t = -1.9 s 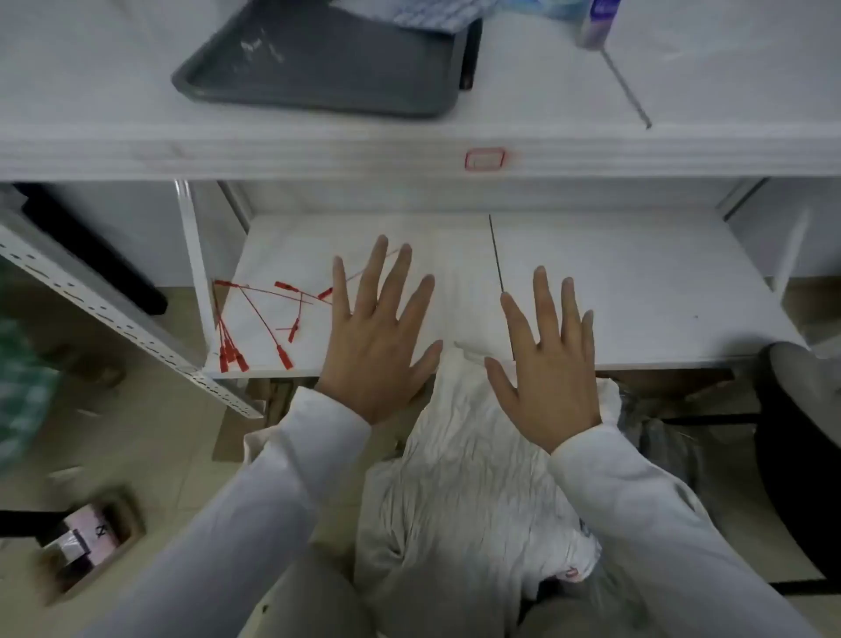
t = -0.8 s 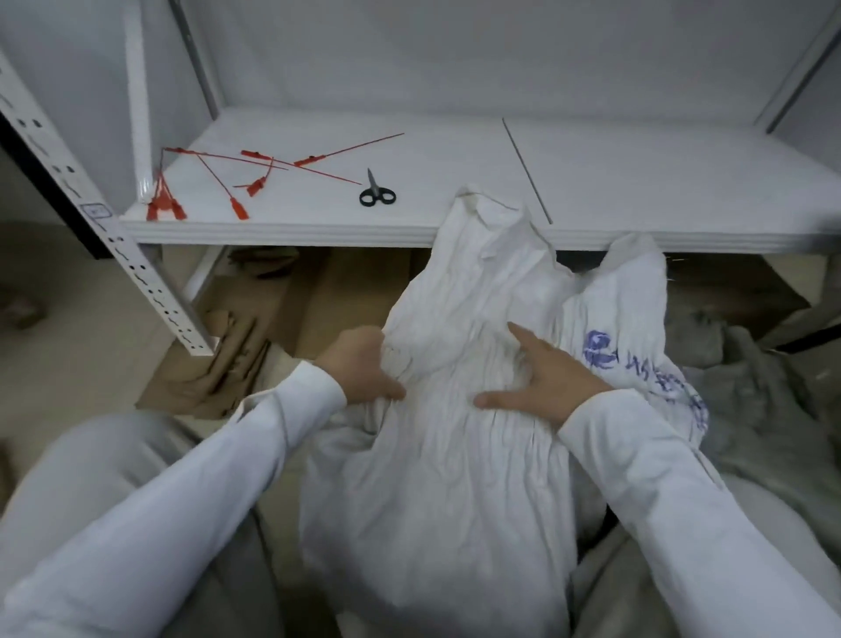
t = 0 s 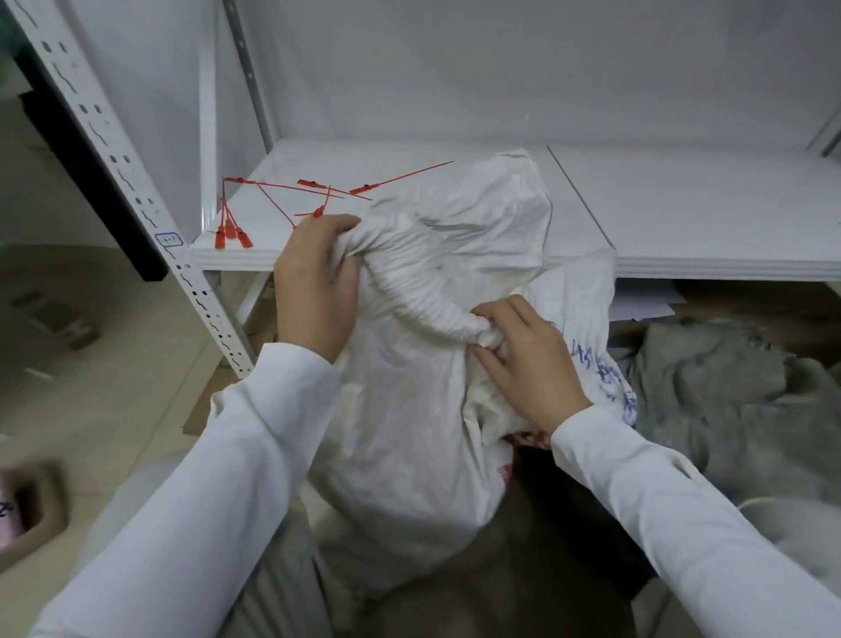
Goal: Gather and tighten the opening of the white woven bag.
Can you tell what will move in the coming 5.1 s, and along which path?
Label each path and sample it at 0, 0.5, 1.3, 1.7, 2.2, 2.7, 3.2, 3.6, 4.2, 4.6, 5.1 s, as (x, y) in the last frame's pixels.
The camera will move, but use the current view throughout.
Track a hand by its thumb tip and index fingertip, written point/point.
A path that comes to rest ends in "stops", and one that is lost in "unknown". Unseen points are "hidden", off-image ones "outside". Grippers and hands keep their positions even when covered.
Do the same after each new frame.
white woven bag: (434, 362) (457, 377) (491, 353) (497, 364) (503, 290) (495, 356) (503, 356) (496, 358) (460, 324) (460, 293) (478, 314)
left hand: (349, 251)/(350, 224) (451, 359)/(408, 345) (392, 281)/(390, 250) (453, 306)/(434, 309) (369, 246)/(361, 260) (471, 304)/(419, 289) (435, 312)/(438, 310) (446, 324)/(426, 329) (373, 230)/(383, 243) (280, 211)/(289, 224) (356, 210)/(367, 238)
right hand: (479, 348)/(475, 316) (550, 333)/(583, 349) (630, 311)/(619, 293) (575, 352)/(588, 312) (599, 261)/(628, 222) (547, 320)/(562, 280) (551, 312)/(542, 318) (562, 280)/(553, 266) (524, 305)/(515, 285) (588, 219)/(594, 186) (552, 262)/(574, 229)

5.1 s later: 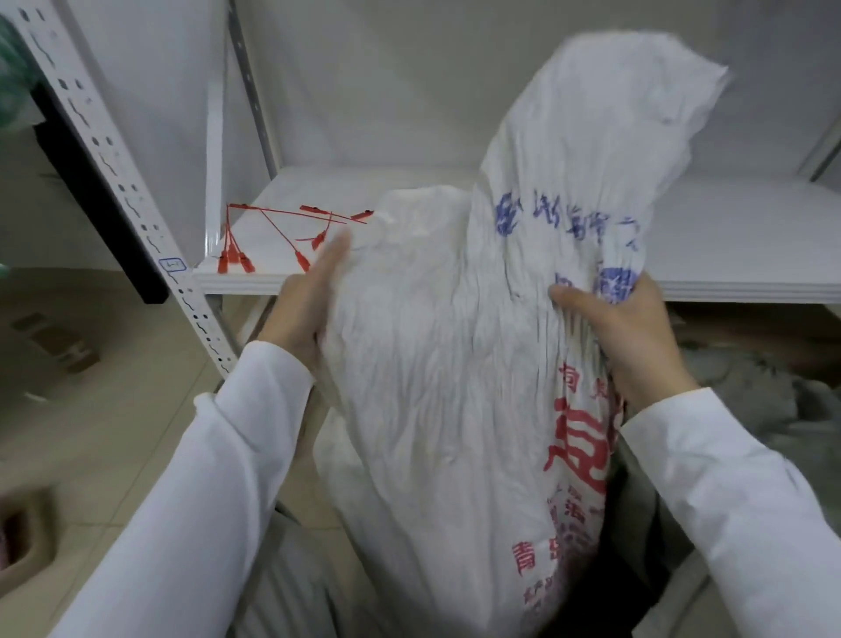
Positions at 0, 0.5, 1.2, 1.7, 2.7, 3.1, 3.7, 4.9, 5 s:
white woven bag: (480, 342) (474, 377) (479, 374) (468, 361) (482, 363) (503, 352) (495, 390) (508, 411) (509, 412)
left hand: (358, 237)/(368, 264) (357, 260)/(339, 257) (470, 337)/(472, 318) (447, 306)/(446, 295) (441, 332)/(442, 298) (457, 334)/(450, 299) (465, 338)/(459, 318) (517, 427)/(533, 387) (512, 437)/(517, 416)
right hand: (552, 287)/(572, 255) (588, 306)/(610, 277) (508, 330)/(514, 292) (538, 318)/(555, 282) (538, 332)/(544, 301) (580, 304)/(591, 272) (521, 386)/(536, 351) (494, 370)/(508, 323) (488, 372)/(507, 325)

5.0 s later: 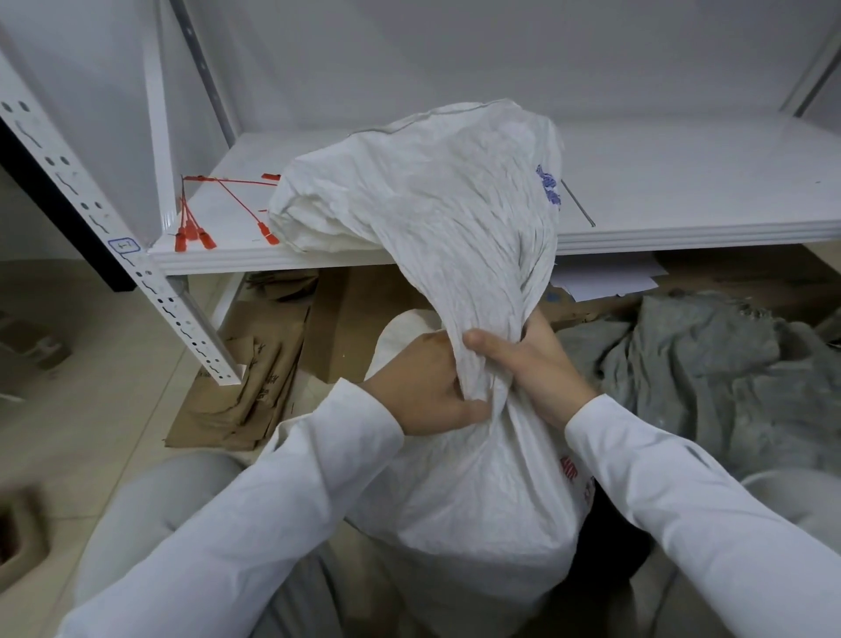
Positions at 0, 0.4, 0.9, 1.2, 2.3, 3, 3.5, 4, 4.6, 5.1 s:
white woven bag: (486, 375) (489, 370) (479, 375) (473, 379) (477, 377) (470, 380) (486, 370) (511, 361) (505, 357) (501, 368)
left hand: (490, 400)/(496, 378) (477, 354)/(460, 328) (503, 353)/(473, 289) (486, 363)/(469, 304) (478, 345)/(452, 346) unknown
right hand: (460, 334)/(482, 285) (499, 311)/(505, 286) (497, 318)/(489, 295) (488, 318)/(483, 287) (440, 394)/(493, 332) (487, 331)/(532, 274) (532, 296)/(552, 333) (524, 325)/(528, 324) (505, 328)/(475, 335) (477, 341)/(477, 333)

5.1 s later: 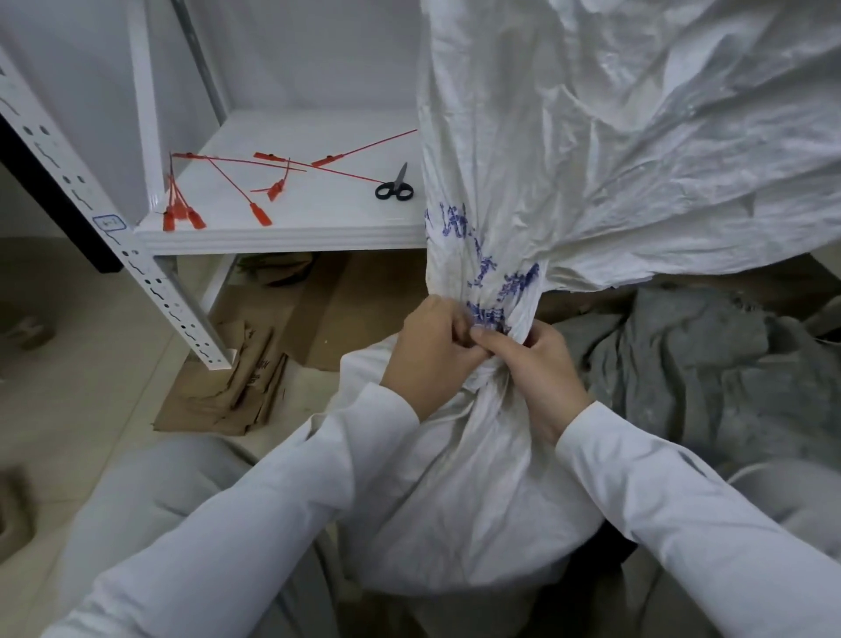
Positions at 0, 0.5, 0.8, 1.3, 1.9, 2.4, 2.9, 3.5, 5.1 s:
white woven bag: (497, 355) (511, 343) (504, 348) (488, 361) (486, 370) (473, 356) (478, 359) (467, 371) (500, 371)
left hand: (487, 338)/(461, 340) (491, 349)/(473, 328) (493, 395)/(463, 310) (460, 356)/(471, 345) (494, 362)/(505, 327) (497, 321)/(471, 280) (512, 313)/(462, 271) (494, 310)/(462, 300) (526, 337)/(498, 309)
right hand: (473, 327)/(473, 319) (523, 298)/(518, 281) (518, 304)/(503, 292) (483, 325)/(462, 315) (474, 343)/(450, 325) (470, 394)/(465, 349) (480, 371)/(491, 368) (474, 338)/(493, 297) (521, 314)/(523, 314)

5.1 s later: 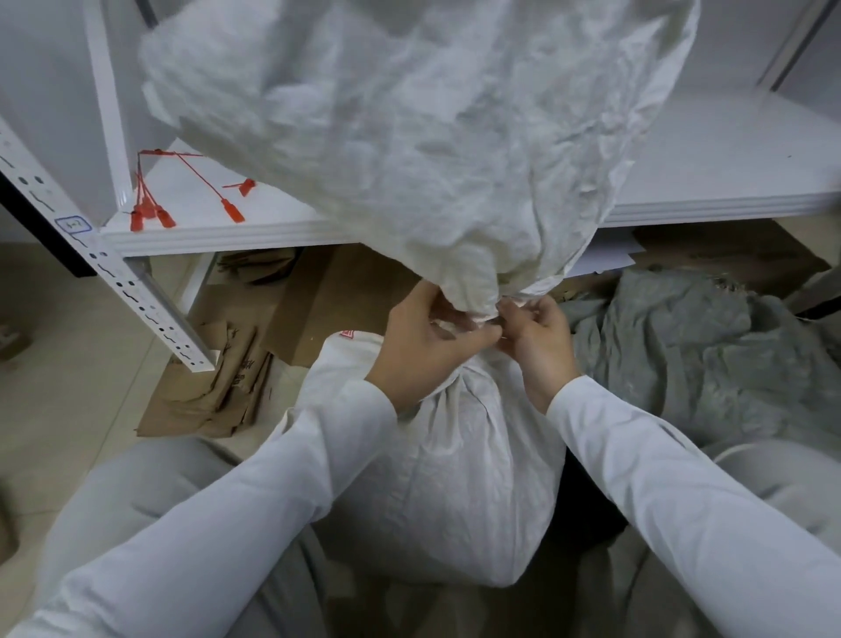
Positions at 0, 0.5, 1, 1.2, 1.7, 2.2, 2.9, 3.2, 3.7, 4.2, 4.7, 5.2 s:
white woven bag: (480, 362) (483, 355) (470, 338) (459, 333) (458, 340) (470, 347) (479, 358) (478, 341) (472, 347) (468, 342) (464, 330) (481, 363)
left hand: (502, 327)/(474, 299) (497, 368)/(471, 364) (464, 316)/(470, 293) (451, 299)/(435, 288) (467, 325)/(452, 303) (470, 318)/(442, 303) (477, 351)/(470, 301) (472, 350)/(458, 298) (463, 361)/(462, 318) (461, 359)/(449, 294) (460, 318)/(451, 293) (478, 341)/(497, 313)
right hand: (499, 303)/(502, 303) (460, 334)/(479, 294) (515, 307)/(485, 308) (505, 290)/(486, 288) (495, 293)/(470, 298) (476, 321)/(480, 322) (462, 306)/(471, 327) (486, 322)/(491, 315) (484, 334)/(478, 319) (475, 331)/(468, 322) (469, 314)/(485, 323) (466, 317)/(474, 320)

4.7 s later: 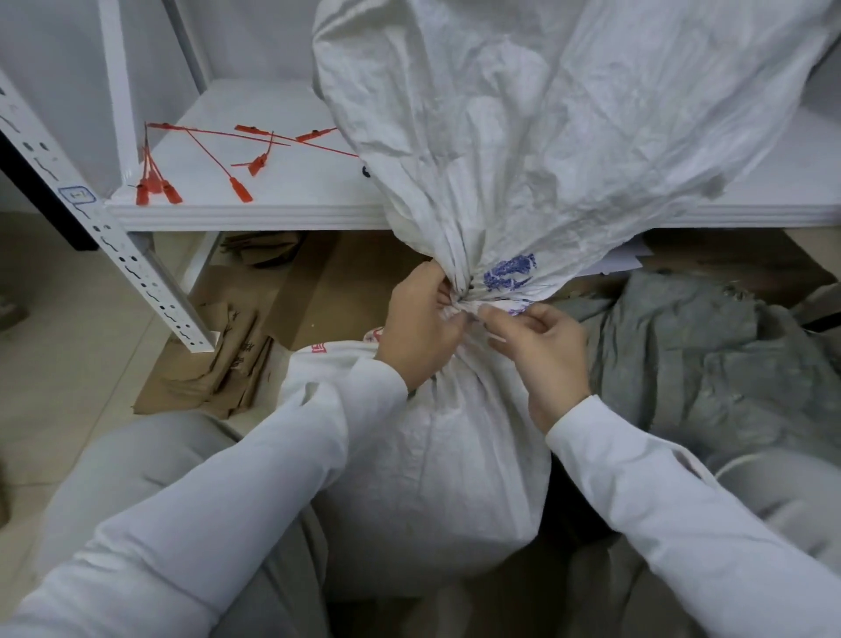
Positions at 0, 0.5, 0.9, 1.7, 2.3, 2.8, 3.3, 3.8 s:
white woven bag: (473, 322) (490, 357) (477, 321) (483, 314) (477, 297) (471, 323) (480, 355) (476, 332)
left hand: (470, 311)/(462, 285) (487, 335)/(508, 307) (460, 334)/(470, 288) (466, 304)/(451, 258) (519, 314)/(484, 271) (478, 274)/(449, 263) (480, 312)/(471, 288) (482, 294)/(477, 272)
right hand: (479, 307)/(495, 316) (477, 309)/(484, 313) (498, 296)/(501, 297) (493, 294)/(483, 293) (467, 317)/(459, 302) (488, 327)/(484, 323) (457, 297)/(491, 270) (513, 287)/(505, 275)

